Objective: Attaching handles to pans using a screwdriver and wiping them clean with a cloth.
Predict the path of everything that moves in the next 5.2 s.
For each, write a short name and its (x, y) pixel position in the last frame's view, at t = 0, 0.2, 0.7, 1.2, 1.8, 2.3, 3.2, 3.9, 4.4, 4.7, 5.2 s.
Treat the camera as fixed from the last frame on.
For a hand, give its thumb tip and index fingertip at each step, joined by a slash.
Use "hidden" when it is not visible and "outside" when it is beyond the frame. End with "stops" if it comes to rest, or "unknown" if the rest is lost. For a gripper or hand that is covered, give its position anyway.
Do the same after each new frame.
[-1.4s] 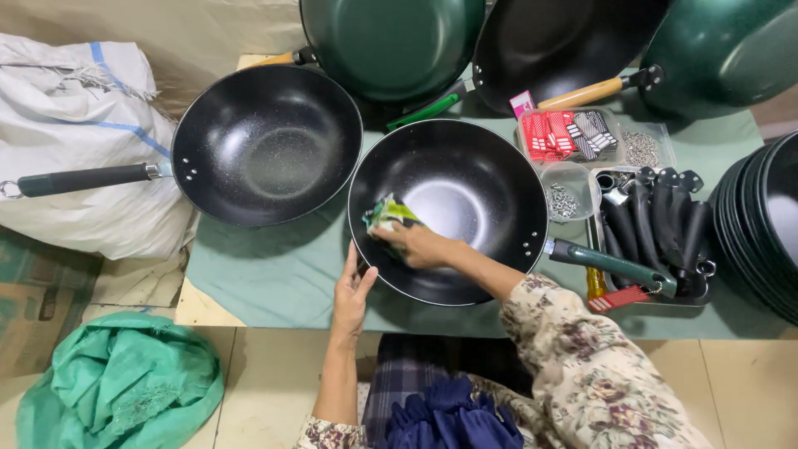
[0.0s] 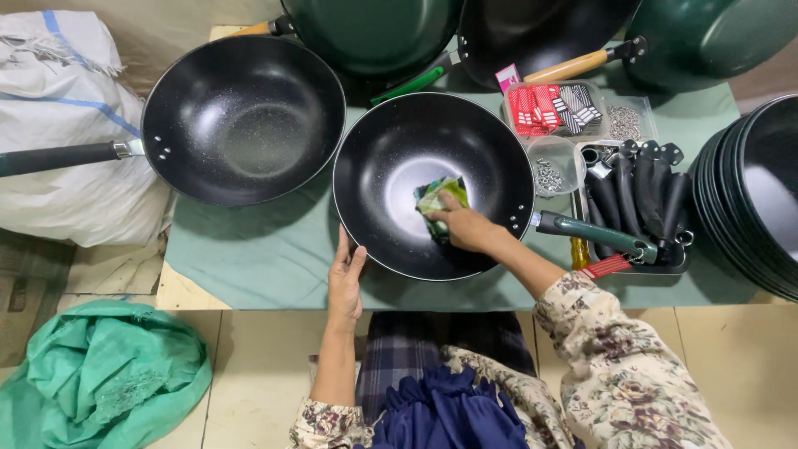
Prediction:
green and yellow patterned cloth: (439, 201) (448, 163) (375, 235) (406, 117) (392, 98) (478, 190) (422, 232) (421, 252) (533, 261) (566, 275) (573, 270)
left hand: (363, 247)/(341, 223) (364, 247)/(344, 224) (364, 247)/(344, 223) (362, 248)/(344, 226) (363, 249)/(342, 225) (362, 247)/(338, 223) (361, 247)/(339, 224) (365, 247)/(341, 223) (365, 244)/(337, 223) (375, 247)/(355, 226) (504, 263)/(499, 241)
right hand: (453, 229)/(429, 216) (448, 190)/(436, 172) (388, 255)/(366, 236) (402, 150)/(395, 119) (400, 129)/(379, 111) (465, 210)/(465, 201) (412, 263)/(410, 250) (401, 280)/(394, 258) (550, 269)/(508, 260) (564, 288)/(536, 270) (530, 278)/(533, 246)

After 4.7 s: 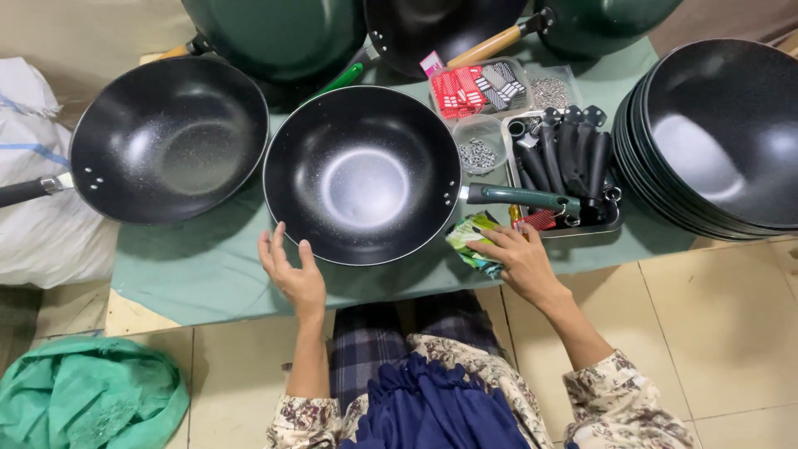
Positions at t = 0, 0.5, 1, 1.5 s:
green and yellow patterned cloth: (476, 242) (482, 235) (490, 253) (490, 253)
left hand: (305, 243)/(280, 225) (433, 241)/(425, 221) (419, 255)/(409, 248) (422, 254)/(415, 247)
right hand: (504, 259)/(473, 245) (468, 253)/(469, 222) (473, 213)/(470, 206) (435, 221)/(438, 216)

